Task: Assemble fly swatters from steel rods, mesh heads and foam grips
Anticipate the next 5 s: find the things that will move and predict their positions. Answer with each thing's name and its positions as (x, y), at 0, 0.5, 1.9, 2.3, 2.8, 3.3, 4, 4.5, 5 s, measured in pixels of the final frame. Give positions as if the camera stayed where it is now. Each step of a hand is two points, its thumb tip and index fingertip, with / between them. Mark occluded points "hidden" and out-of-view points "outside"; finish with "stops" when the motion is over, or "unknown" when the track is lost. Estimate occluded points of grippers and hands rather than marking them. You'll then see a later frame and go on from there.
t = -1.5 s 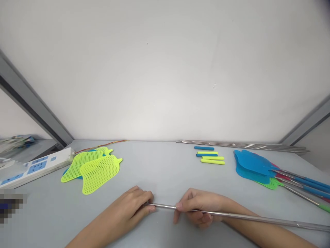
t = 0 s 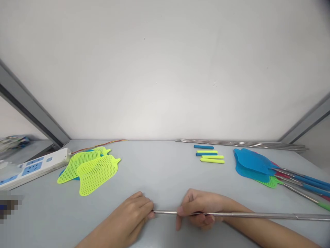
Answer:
telescopic steel rod: (241, 215) (242, 217) (243, 224) (244, 216) (244, 212) (241, 210) (239, 206) stops
left hand: (152, 214)/(147, 225) (155, 216)/(149, 228) (158, 209)/(154, 222) (157, 207)/(153, 219) (154, 206)/(149, 219) (149, 201)/(144, 213) (151, 209)/(145, 220) (156, 210)/(150, 222) (159, 205)/(156, 219)
right hand: (184, 213)/(179, 230) (183, 216)/(177, 232) (181, 211)/(176, 227) (181, 207)/(173, 222) (183, 205)/(177, 219) (183, 202)/(179, 216) (185, 206)/(180, 220) (185, 209)/(181, 222) (185, 204)/(181, 219)

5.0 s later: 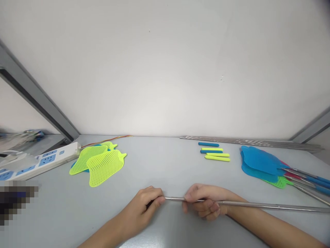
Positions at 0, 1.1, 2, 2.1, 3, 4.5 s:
telescopic steel rod: (246, 205) (244, 195) (240, 194) (239, 194) (244, 198) (230, 200)
left hand: (164, 199)/(160, 211) (175, 186)/(170, 197) (173, 179)/(168, 193) (171, 176)/(167, 191) (171, 180)/(166, 190) (170, 181)/(169, 194)
right hand: (189, 199)/(185, 213) (194, 187)/(190, 198) (193, 183)/(187, 197) (193, 183)/(187, 196) (192, 183)/(184, 196) (190, 184)/(182, 199)

